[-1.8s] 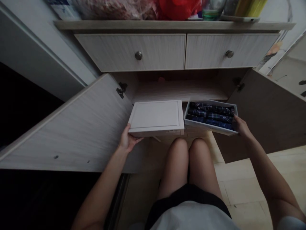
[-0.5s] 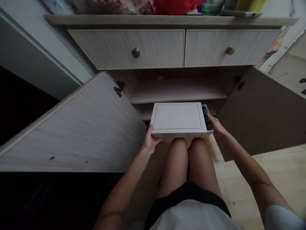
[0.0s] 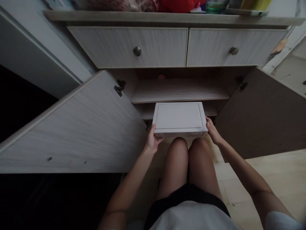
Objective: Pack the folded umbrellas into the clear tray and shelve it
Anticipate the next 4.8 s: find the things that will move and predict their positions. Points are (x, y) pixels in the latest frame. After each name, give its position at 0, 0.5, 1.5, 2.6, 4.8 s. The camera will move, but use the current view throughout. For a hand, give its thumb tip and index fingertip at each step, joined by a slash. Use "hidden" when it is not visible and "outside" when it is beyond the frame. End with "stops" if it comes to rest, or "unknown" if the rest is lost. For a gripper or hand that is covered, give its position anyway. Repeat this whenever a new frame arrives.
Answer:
white plastic drawer case: (180, 118) (181, 97) (179, 88) (178, 82) (184, 82)
left hand: (154, 124)/(158, 124) (168, 108)/(164, 103) (176, 102)/(169, 90) (179, 93)/(173, 81) unknown

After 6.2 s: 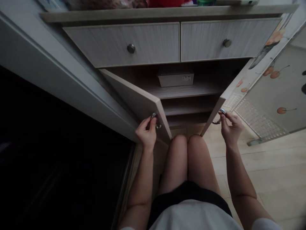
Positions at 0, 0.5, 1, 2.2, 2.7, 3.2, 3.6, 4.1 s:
light wood cabinet door: (141, 105) (148, 99) (146, 96) stops
light wood cabinet door: (222, 99) (213, 94) (212, 90) stops
left hand: (154, 118)/(154, 116) (172, 97)/(173, 97) (176, 87)/(177, 89) (177, 81)/(177, 84) (173, 83)/(173, 85) (159, 99)/(160, 88) (167, 100)/(168, 92) (174, 91)/(175, 88)
right hand: (222, 115)/(220, 112) (195, 97)/(194, 97) (187, 88)/(188, 89) (184, 83)/(186, 83) (185, 85)/(190, 81) (200, 101)/(199, 85) (195, 97)/(194, 89) (191, 86)/(189, 83)

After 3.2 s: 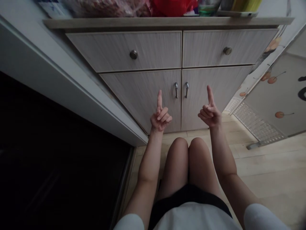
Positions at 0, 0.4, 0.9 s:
left hand: (162, 105)/(163, 93) (168, 104)/(170, 96) (176, 95)/(176, 92)
right hand: (203, 107)/(201, 91) (197, 102)/(196, 93) (192, 91)/(190, 88)

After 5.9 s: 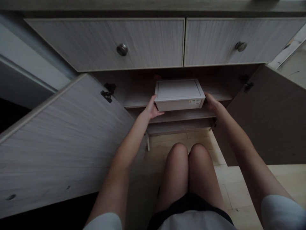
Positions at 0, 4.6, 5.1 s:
white plastic drawer case: (179, 95) (152, 90) (152, 91)
left hand: (156, 94)/(164, 99) (130, 88)/(133, 92) unknown

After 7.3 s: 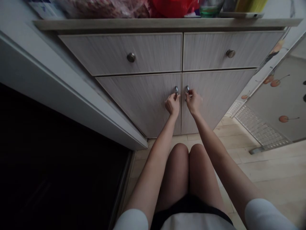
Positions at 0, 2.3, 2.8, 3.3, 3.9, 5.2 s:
light wood cabinet door: (146, 103) (146, 103) (147, 103) (146, 106) (145, 111) (90, 134)
light wood cabinet door: (214, 100) (213, 101) (213, 100) (214, 103) (222, 106) (261, 121)

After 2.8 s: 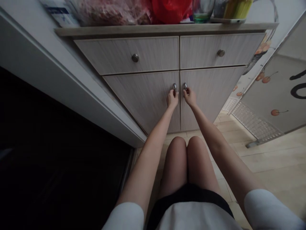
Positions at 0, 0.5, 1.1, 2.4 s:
light wood cabinet door: (147, 100) (147, 102) (146, 107) (96, 129)
light wood cabinet door: (208, 96) (209, 98) (216, 101) (252, 114)
left hand: (177, 92)/(177, 93) (176, 96)/(177, 98) (164, 119)/(164, 118) (84, 159)/(89, 153)
right hand: (183, 88)/(183, 89) (185, 92)/(185, 93) (206, 112)/(204, 110) (283, 129)/(281, 135)

